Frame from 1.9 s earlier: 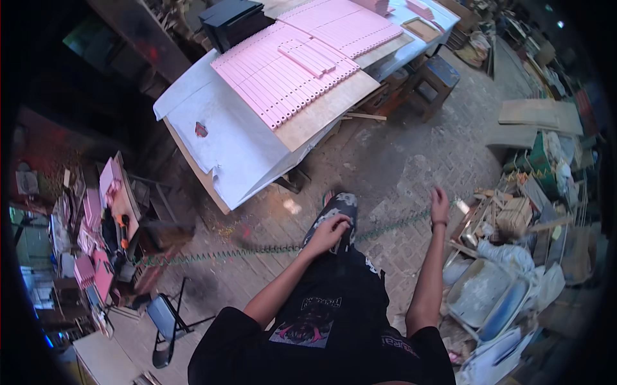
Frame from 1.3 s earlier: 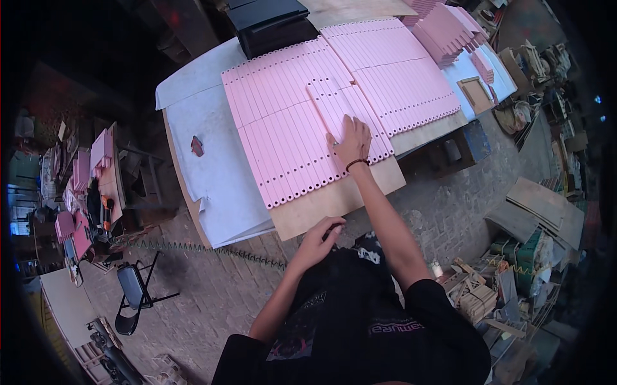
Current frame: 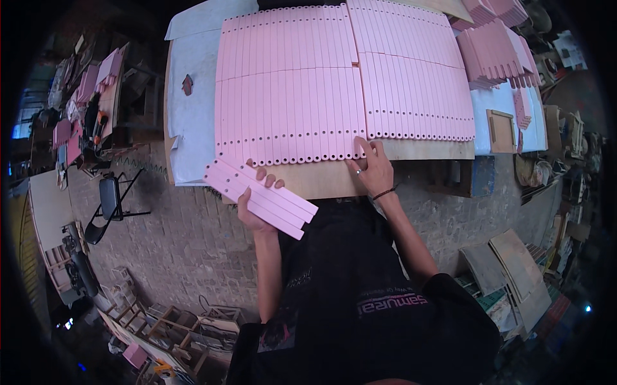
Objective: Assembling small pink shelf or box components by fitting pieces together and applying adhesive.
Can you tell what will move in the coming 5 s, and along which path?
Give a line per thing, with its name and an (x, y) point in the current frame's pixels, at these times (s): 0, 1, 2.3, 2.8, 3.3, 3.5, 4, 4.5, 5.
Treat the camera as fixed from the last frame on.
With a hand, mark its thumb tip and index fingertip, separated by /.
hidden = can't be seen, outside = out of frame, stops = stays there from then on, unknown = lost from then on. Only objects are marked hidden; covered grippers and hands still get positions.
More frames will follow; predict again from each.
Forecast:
bundle of pink slats: (260, 195) (287, 195) (240, 185) (248, 184) (249, 176) (256, 179) (280, 281) (203, 302) (157, 269)
bundle of pink slats: (351, 113) (351, 113) (356, 145) (351, 162) (282, 173) (234, 248) (259, 297) (187, 315) (139, 279)
left hand: (248, 192)/(251, 160) (272, 188)/(276, 160) (230, 175)/(243, 153) (243, 172)/(256, 151) (226, 149)/(277, 143) (241, 155)/(285, 154) (249, 239)/(299, 224) (197, 306)/(206, 269) (160, 275)/(159, 245)
right hand: (348, 162)/(360, 139) (332, 161)/(350, 133) (339, 179)/(368, 163) (346, 184)/(381, 168) (333, 218)/(360, 162) (335, 220)/(302, 181) (279, 227)/(249, 259) (182, 281)/(157, 291) (144, 271)/(149, 263)

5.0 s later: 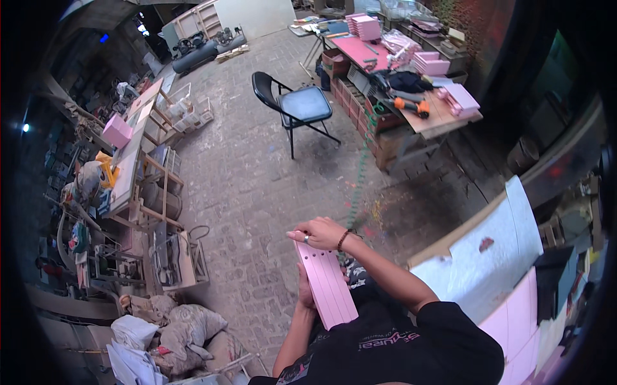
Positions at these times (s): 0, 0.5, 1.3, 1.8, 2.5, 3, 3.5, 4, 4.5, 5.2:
bundle of pink slats: (325, 284) (309, 197) (305, 79) (343, 64) (345, 57) (336, 55) (327, 51) (325, 49) (346, 47) (382, 50)
bundle of pink slats: (326, 283) (310, 196) (305, 78) (344, 64) (346, 57) (337, 55) (328, 51) (325, 49) (346, 47) (383, 50)
left hand: (292, 264)/(335, 257) (278, 181)/(317, 174) (289, 68)/(315, 74) (336, 49)/(353, 63) (342, 43)/(354, 56) (339, 45)/(348, 54) (331, 47)/(330, 50) (324, 48)/(327, 52) (350, 51)/(353, 52) (385, 53)/(387, 56)
right hand: (291, 237)/(294, 233) (277, 158)/(286, 163) (308, 85)/(320, 76) (337, 71)/(353, 72) (351, 55)/(348, 60) (331, 51)/(333, 55) (326, 47)/(331, 53) (323, 54)/(330, 55) (339, 61)/(356, 48) (385, 62)/(395, 50)

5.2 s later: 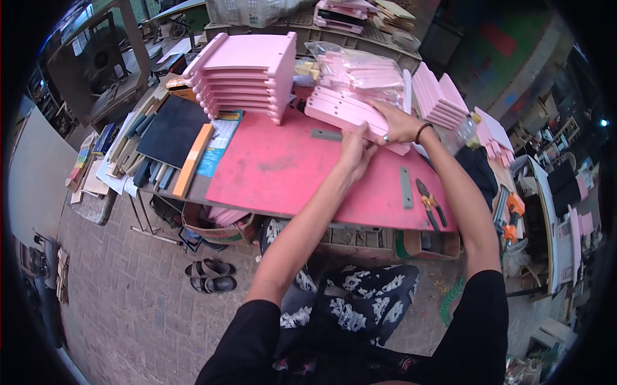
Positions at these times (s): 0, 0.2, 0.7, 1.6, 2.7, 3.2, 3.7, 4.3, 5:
pink panel with side rails: (247, 52) (247, 52) (247, 52) (253, 191) (261, 194) (263, 192) (266, 190) (263, 189) (263, 196)
pink slat with holes: hidden hidden hidden hidden (341, 124) (344, 122) (367, 125) (448, 243) (277, 181)
left hand: (364, 120)/(366, 123) (368, 148)/(378, 148) (183, 87)/(180, 82) (230, 244)/(216, 223) (252, 236)/(238, 224) (255, 232)/(240, 220) (260, 229)/(244, 215) (266, 232)/(258, 217) (287, 236)/(273, 219)
right hand: (378, 143)/(366, 97) (384, 139)/(368, 101) (347, 98)/(344, 72) (330, 180)/(317, 144) (368, 135)/(372, 124) (378, 136)/(376, 127) (410, 145)/(410, 133) (477, 203)/(475, 176) (235, 138)/(230, 127)

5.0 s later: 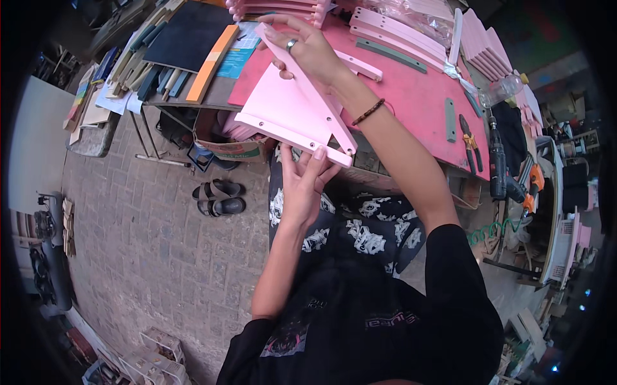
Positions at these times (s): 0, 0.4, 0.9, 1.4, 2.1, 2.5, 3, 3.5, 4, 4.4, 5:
pink panel with side rails: (291, 104) (286, 105) (291, 96) (301, 93) (302, 93) (308, 89) (312, 89) (304, 80) (319, 98) (320, 100) (388, 138)
pink slat with holes: (308, 89) (303, 92) (335, 82) (406, 129) (407, 164) (394, 165) (385, 177) (388, 166) (396, 217) (377, 231) (372, 255)
left hand: (319, 150)/(300, 131) (316, 148)/(300, 128) (313, 147)/(304, 128) (325, 159)/(313, 130) (324, 163)/(340, 141) (314, 162)/(333, 141) (306, 160)/(328, 142) (310, 155)/(325, 133) (320, 150)/(339, 144) (325, 153)/(336, 142) (369, 184)/(350, 158)
right hand: (265, 34)/(258, 26) (253, 39)/(248, 28) outside (502, 137)/(518, 113) (506, 212)/(471, 176) (501, 220)/(459, 183) (480, 243)/(448, 202) (487, 228)/(450, 186) (467, 301)/(436, 263) (437, 274)/(400, 266) (355, 211)/(340, 220)

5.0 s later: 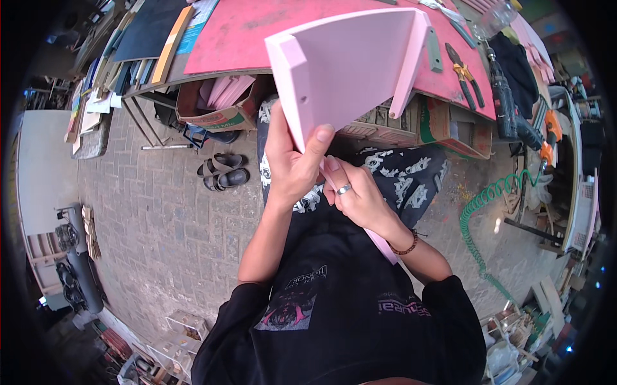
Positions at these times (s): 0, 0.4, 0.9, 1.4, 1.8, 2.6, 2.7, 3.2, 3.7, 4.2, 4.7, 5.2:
pink panel with side rails: (345, 69) (312, 63) (300, 62) (325, 71) (310, 53) (308, 47) (301, 40) (330, 40) (315, 35) (370, 53) (233, 104) (243, 120)
pink slat with holes: (359, 212) (334, 187) (327, 166) (326, 160) (325, 155) (348, 184) (347, 184) (369, 197) (398, 237) (294, 92) (199, 157) (210, 161)
left hand: (328, 124)/(305, 99) (284, 117)/(274, 101) (289, 115)/(273, 99) (316, 130)/(281, 101) (297, 119)/(273, 97) (291, 108)/(254, 78) (272, 96)/(257, 71) (312, 112)/(271, 85) (250, 109)/(269, 75) (304, 152)/(296, 100) (208, 170)/(211, 147) (219, 172)/(212, 155)
right hand: (330, 161)/(320, 173) (325, 164)/(322, 167) (324, 161)/(322, 159) (324, 155)/(325, 154) (324, 154)/(324, 152) (315, 147)/(319, 146) (319, 148)/(320, 146) (337, 153)/(326, 142) (390, 241)/(389, 232) (288, 121)/(319, 76) outside outside

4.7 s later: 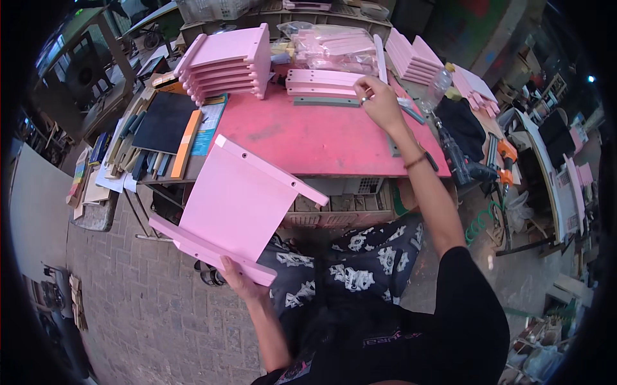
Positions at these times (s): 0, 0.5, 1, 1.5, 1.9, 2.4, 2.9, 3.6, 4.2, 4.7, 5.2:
pink panel with side rails: (239, 204) (247, 218) (249, 216) (242, 202) (299, 213) (299, 186) (332, 111) (331, 99) (331, 98) (331, 103) (316, 211)
pink slat with holes: (212, 247) (220, 252) (223, 251) (214, 244) (246, 210) (251, 167) (375, 73) (362, 62) (364, 63) (360, 56) (285, 162)
pink slat with holes: (326, 83) (326, 83) (316, 84) (353, 60) (372, 163) (409, 156) (336, 163) (318, 161) (311, 165) (325, 159) (370, 256)
left hand: (222, 259)/(221, 240) (231, 261)/(220, 247) (234, 259)/(225, 247) (225, 250)/(215, 237) (247, 231)/(242, 207) (259, 164)/(263, 158) (339, 89)/(352, 59) (337, 75)/(347, 63) (339, 76)/(353, 62) (333, 71)/(331, 58) (223, 136)/(265, 132)
right hand: (358, 91)/(359, 84) (339, 95)/(344, 83) (343, 95)/(340, 88) (376, 83)/(372, 67) (368, 186)/(362, 166) (420, 170)/(419, 144) (359, 159)/(337, 144) (325, 148)/(312, 139) (323, 148)/(301, 139) (290, 167)/(281, 154) (313, 315)/(303, 305)

